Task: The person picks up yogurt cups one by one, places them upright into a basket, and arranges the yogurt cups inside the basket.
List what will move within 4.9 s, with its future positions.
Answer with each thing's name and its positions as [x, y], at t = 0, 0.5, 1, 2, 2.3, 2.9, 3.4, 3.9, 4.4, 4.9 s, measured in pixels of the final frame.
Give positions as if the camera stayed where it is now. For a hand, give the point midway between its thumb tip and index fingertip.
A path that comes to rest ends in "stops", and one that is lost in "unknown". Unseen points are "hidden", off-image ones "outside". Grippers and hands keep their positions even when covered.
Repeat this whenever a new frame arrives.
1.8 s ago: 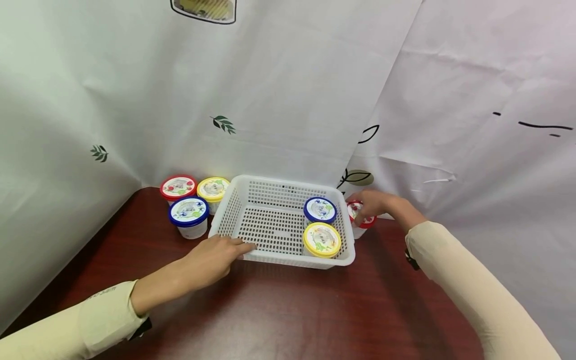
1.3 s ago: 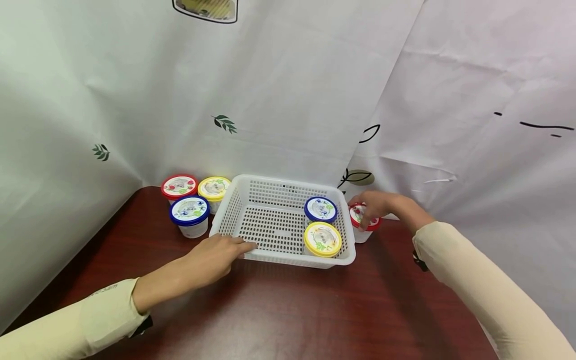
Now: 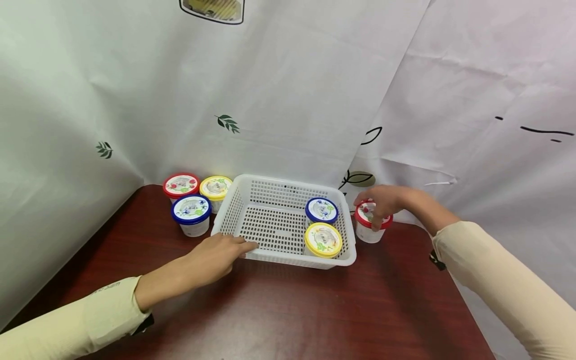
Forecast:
yogurt cup with red lid: [372, 221] [372, 220] [375, 209] [360, 204] [350, 205] [331, 210] [318, 210] [303, 211] [293, 215] [285, 225]
right hand: [363, 221] [362, 219] [365, 209] [349, 204] [339, 206] [320, 210] [306, 209] [291, 211] [280, 215] [272, 225]

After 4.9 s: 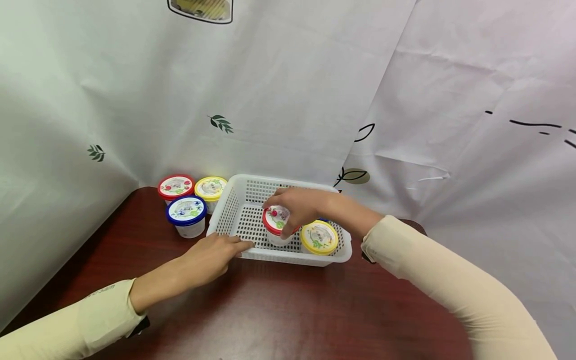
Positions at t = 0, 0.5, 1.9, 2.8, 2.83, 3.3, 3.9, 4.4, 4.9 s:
yogurt cup with red lid: [280, 225] [278, 233] stops
left hand: [237, 253] [237, 254] [236, 254] [248, 248] [248, 247] [235, 226] [212, 203] [194, 202] [192, 209]
right hand: [267, 225] [265, 236] [268, 238] [270, 234] [270, 234] [278, 234] [295, 253] [322, 263] [327, 269]

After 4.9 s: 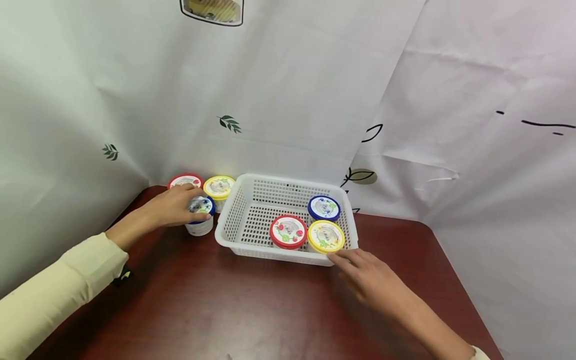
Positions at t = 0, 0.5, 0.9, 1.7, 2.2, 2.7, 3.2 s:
yogurt cup with blue lid: [198, 214] [198, 214] [197, 216] [193, 222] [188, 227] [185, 220] [184, 209]
left hand: [201, 207] [201, 208] [200, 211] [197, 222] [192, 227] [189, 221] [187, 208]

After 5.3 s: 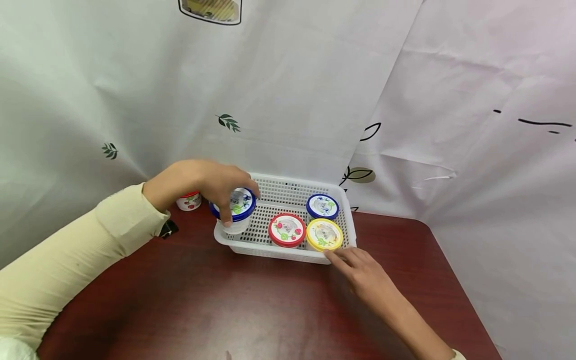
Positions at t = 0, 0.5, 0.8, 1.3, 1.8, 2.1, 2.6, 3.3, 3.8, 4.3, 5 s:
yogurt cup with blue lid: [234, 210] [246, 215] [250, 219] [249, 223] stops
left hand: [240, 213] [252, 218] [255, 221] [258, 223] [256, 227] [257, 230] [258, 231] [254, 222] [245, 209] [230, 195] [200, 186]

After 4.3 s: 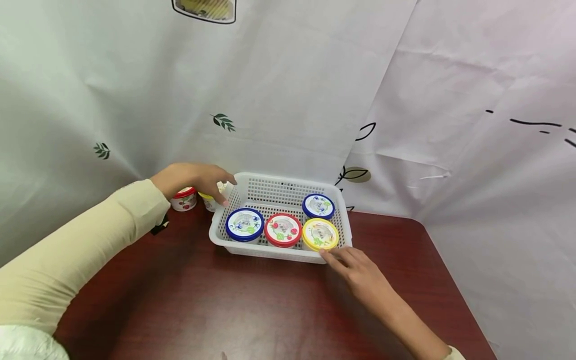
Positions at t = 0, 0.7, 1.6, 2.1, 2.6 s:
left hand: [225, 196] [195, 186] [184, 185] stops

